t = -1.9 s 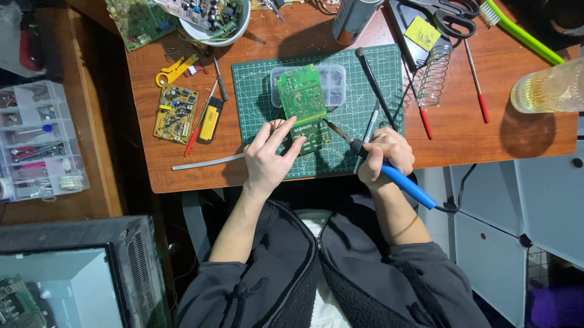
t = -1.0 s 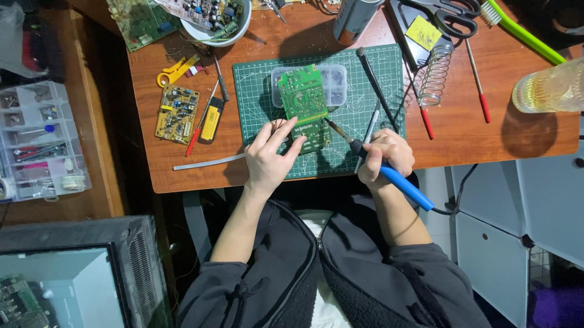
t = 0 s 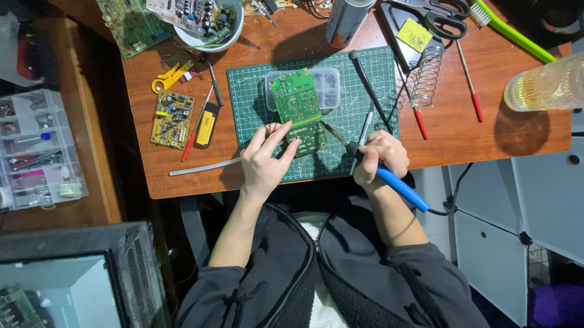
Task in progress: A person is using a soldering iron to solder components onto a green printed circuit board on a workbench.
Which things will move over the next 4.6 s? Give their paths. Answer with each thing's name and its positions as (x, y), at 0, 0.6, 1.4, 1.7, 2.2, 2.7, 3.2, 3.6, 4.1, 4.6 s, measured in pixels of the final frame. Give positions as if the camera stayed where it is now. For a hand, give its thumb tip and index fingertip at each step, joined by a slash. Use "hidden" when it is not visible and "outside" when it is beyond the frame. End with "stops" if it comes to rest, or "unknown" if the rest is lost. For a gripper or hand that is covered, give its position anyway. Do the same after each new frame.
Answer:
blue-handled soldering iron: (378, 169) (377, 168) (375, 166) (376, 165) (383, 165) (406, 179) (438, 176) (428, 130) (427, 111) (426, 115)
left hand: (298, 139)/(290, 124) (298, 139)/(290, 125) (298, 139)/(290, 125) (298, 139)/(290, 125) (295, 137)/(286, 123) (291, 137)/(281, 121) (285, 132)/(276, 115) (283, 134)/(280, 119) (272, 136)/(279, 117) (267, 138)/(269, 118)
right hand: (370, 150)/(360, 152) (367, 149)/(359, 152) (366, 147)/(358, 151) (366, 146)/(358, 151) (378, 147)/(367, 150) (391, 164)/(386, 161) (431, 155)/(431, 148) (414, 122)/(425, 116) (411, 106)/(438, 99) (399, 122)/(403, 131)

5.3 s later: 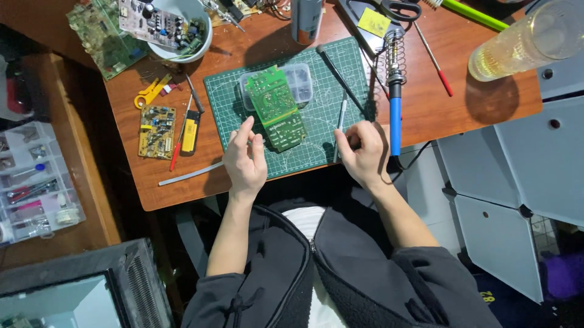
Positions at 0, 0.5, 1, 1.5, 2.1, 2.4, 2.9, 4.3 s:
silver craft knife: (341, 123) (343, 125) (342, 122) (344, 123) (344, 126) (345, 127) (339, 134) (347, 163)
short thin dark wire: hidden hidden hidden (311, 98) (311, 103) (315, 114) hidden (314, 132)
left hand: (257, 136)/(252, 118) (292, 130)/(291, 123) (299, 113)/(304, 109) (307, 102)/(300, 101) (304, 104)/(306, 109) (302, 117)/(310, 120) (306, 131)/(309, 137) (310, 124)/(308, 125)
right hand: (336, 129)/(348, 138) (335, 120)/(347, 113) (336, 122)/(340, 107) (336, 119)/(340, 111) (336, 120)/(343, 118) (338, 119)/(345, 118) (340, 127)/(325, 124) (336, 152)/(332, 155)

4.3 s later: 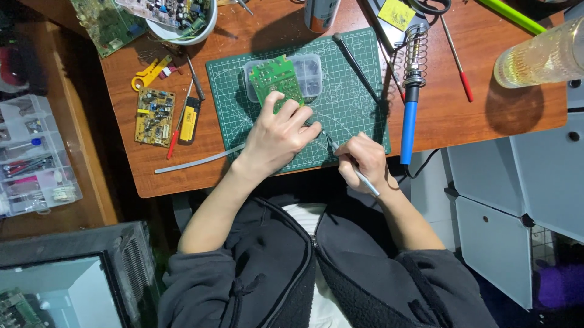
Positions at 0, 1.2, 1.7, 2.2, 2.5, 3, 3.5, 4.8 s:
short thin dark wire: (320, 132) (308, 144) (310, 142) (313, 139) stops
left hand: (316, 123)/(314, 124) (302, 148)/(301, 142) (302, 147)/(303, 142) stops
right hand: (342, 154)/(337, 157) (341, 151)/(345, 156) (341, 149)/(349, 158) (341, 146)/(349, 157) (339, 148)/(345, 158) stops

